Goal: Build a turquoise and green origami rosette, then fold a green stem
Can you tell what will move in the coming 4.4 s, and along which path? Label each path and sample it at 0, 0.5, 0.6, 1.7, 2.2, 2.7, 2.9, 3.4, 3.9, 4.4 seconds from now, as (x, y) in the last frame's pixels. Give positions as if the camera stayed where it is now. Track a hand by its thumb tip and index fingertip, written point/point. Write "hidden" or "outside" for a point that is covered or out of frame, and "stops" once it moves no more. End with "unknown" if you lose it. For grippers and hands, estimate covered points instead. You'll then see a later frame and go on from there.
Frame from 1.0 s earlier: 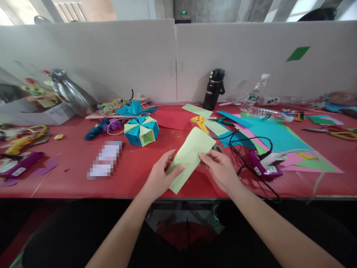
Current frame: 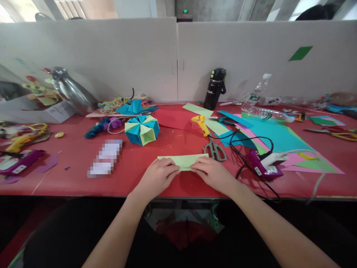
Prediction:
left hand: (178, 171)/(180, 172) (176, 169)/(178, 174) (176, 169)/(177, 173) (164, 171)/(171, 176) (159, 172)/(170, 175) (169, 171)/(169, 176) (169, 170)/(170, 176) (174, 170)/(175, 175) (173, 168)/(174, 173) (168, 169)/(175, 171)
right hand: (193, 169)/(190, 171) (192, 170)/(189, 173) (192, 169)/(189, 172) (198, 171)/(195, 174) (201, 170)/(195, 174) (199, 170)/(195, 173) (193, 171)/(194, 175) (189, 170)/(188, 174) (192, 167)/(190, 170) (195, 166)/(191, 168)

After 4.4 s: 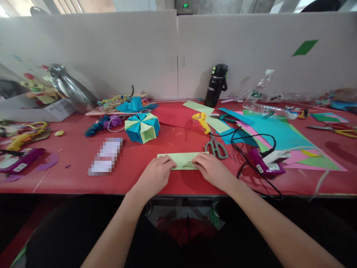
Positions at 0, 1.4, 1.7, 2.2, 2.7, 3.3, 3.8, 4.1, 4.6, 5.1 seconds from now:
left hand: (168, 167)/(175, 169) (170, 169)/(175, 175) (170, 167)/(175, 172) (170, 168)/(174, 169) (173, 169)/(177, 171) (172, 168)/(177, 172) (175, 168)/(177, 172) (173, 167)/(176, 171) (178, 167)/(178, 169) (176, 165)/(179, 170)
right hand: (196, 163)/(192, 166) (192, 169)/(192, 173) (192, 168)/(193, 171) (195, 170)/(189, 171) (191, 170)/(190, 172) (193, 168)/(191, 171) (191, 167)/(189, 170) (192, 167)/(190, 170) (191, 167)/(189, 170) (186, 168)/(185, 171)

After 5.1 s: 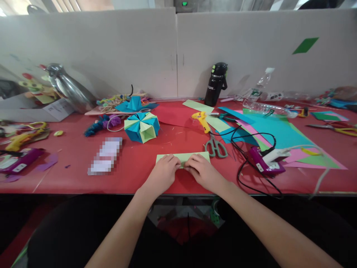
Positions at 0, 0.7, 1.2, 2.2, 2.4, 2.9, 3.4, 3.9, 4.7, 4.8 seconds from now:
left hand: (176, 164)/(179, 169) (178, 164)/(180, 169) (180, 178)/(184, 164) (176, 163)/(182, 163) (177, 163)/(181, 165) (179, 163)/(179, 165) (176, 162)/(178, 166) (179, 162)/(180, 165) stops
right hand: (186, 167)/(185, 171) (187, 168)/(185, 171) (189, 173)/(184, 164) (191, 163)/(185, 165) (192, 162)/(187, 164) (192, 162)/(187, 164) (189, 162)/(187, 164) (186, 164)/(187, 166) (188, 161)/(185, 162) (188, 161)/(185, 162)

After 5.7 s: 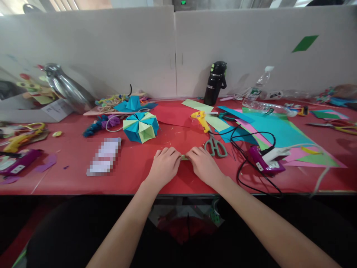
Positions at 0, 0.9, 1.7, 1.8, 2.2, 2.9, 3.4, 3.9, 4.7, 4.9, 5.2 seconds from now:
light green paper strip: (183, 158) (182, 159) (188, 159) (190, 162) (192, 170) (186, 169) (189, 163) (190, 171) (187, 154) (188, 154) (189, 157)
left hand: (179, 157)/(179, 159) (180, 159)/(179, 161) (186, 161)/(184, 169) (187, 162)/(185, 173) (190, 170)/(192, 183) (183, 167)/(192, 155) (192, 170)/(196, 170) (197, 166)/(203, 170) (188, 159)/(183, 163) (186, 160)/(182, 164) (192, 163)/(183, 171)
right hand: (193, 158)/(186, 159) (189, 159)/(185, 160) (191, 153)/(196, 145) (192, 154)/(196, 150) (195, 161)/(191, 162) (191, 175)/(179, 163) (194, 159)/(198, 138) (198, 144)/(198, 144) (207, 132)/(208, 133) stops

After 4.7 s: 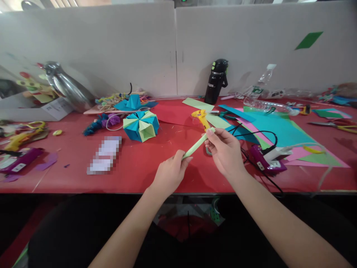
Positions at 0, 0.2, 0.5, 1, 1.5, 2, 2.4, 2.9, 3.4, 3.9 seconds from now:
light green paper strip: (188, 153) (189, 153) (190, 156) (192, 160) (193, 160) (194, 165) (190, 159) (189, 160) (190, 164) (190, 164)
left hand: (188, 158)/(184, 162) (187, 159)/(183, 163) (193, 162)/(183, 170) (195, 166)/(190, 174) (196, 166)/(191, 174) (198, 169)/(196, 182) (196, 161)/(187, 170) (195, 163)/(187, 172) (198, 168)/(188, 180) (199, 171)/(190, 182)
right hand: (208, 130)/(209, 132) (209, 130)/(210, 132) (208, 131)/(210, 131) (207, 134)/(206, 129) (205, 136)/(205, 132) (206, 143)/(200, 137) (197, 141)/(203, 142) (197, 144)/(198, 142) (201, 144)/(200, 141) (202, 150)/(197, 140)

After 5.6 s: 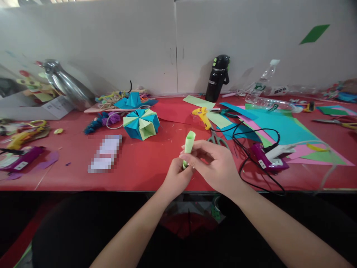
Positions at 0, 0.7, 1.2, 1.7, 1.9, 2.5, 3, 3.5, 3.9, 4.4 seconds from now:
light green paper strip: (186, 158) (187, 159) (189, 161) (188, 161) (188, 161) (190, 163) (198, 152) (194, 155) (174, 147) (163, 148)
left hand: (197, 164)/(189, 172) (194, 163)/(190, 174) (198, 167)/(197, 175) (197, 165)/(193, 174) (198, 164)/(195, 174) (201, 166)/(201, 173) (202, 166)/(202, 161) (192, 156)/(197, 152) (181, 147)/(178, 143) (170, 143)/(163, 142)
right hand: (183, 157)/(182, 154) (187, 155)/(187, 149) (188, 155)/(186, 149) (186, 161)/(186, 156) (185, 161)/(188, 156) (186, 158)/(186, 155) (198, 143)/(196, 144) (199, 139)/(202, 141) (185, 162)/(186, 142) (184, 155)/(183, 161)

